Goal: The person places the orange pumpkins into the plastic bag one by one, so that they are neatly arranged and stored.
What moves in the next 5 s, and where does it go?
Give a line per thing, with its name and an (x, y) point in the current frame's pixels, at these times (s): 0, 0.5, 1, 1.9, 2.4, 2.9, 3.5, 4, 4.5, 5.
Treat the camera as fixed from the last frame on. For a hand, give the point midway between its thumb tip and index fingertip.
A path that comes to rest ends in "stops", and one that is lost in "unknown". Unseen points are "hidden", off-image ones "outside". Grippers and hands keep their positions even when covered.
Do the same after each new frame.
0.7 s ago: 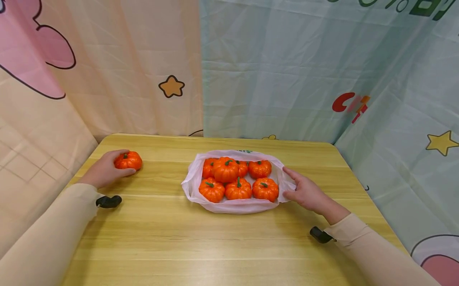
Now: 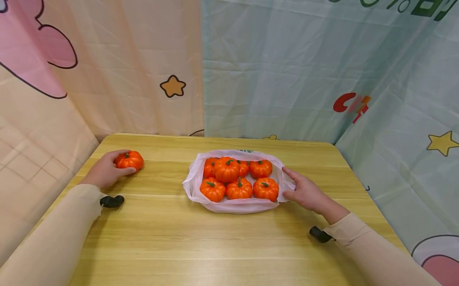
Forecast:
small orange pumpkin: (131, 161) (130, 162) (131, 161) (132, 159) (145, 148) (171, 142) (204, 143) (240, 151) (257, 159) (258, 166)

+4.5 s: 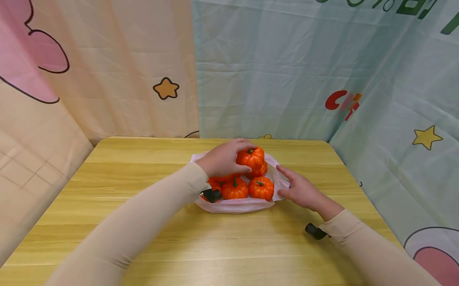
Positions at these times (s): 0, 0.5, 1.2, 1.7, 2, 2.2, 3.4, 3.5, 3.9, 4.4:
small orange pumpkin: (251, 159) (253, 165) (254, 169) (252, 169) (251, 169) (251, 170) stops
left hand: (253, 159) (255, 166) (255, 170) (253, 170) (252, 171) (251, 171) (250, 169) (250, 169) (235, 157) (196, 151)
right hand: (275, 179) (276, 180) (277, 181) (276, 181) (277, 181) (277, 181) (277, 180) (277, 179) (278, 175) (282, 172)

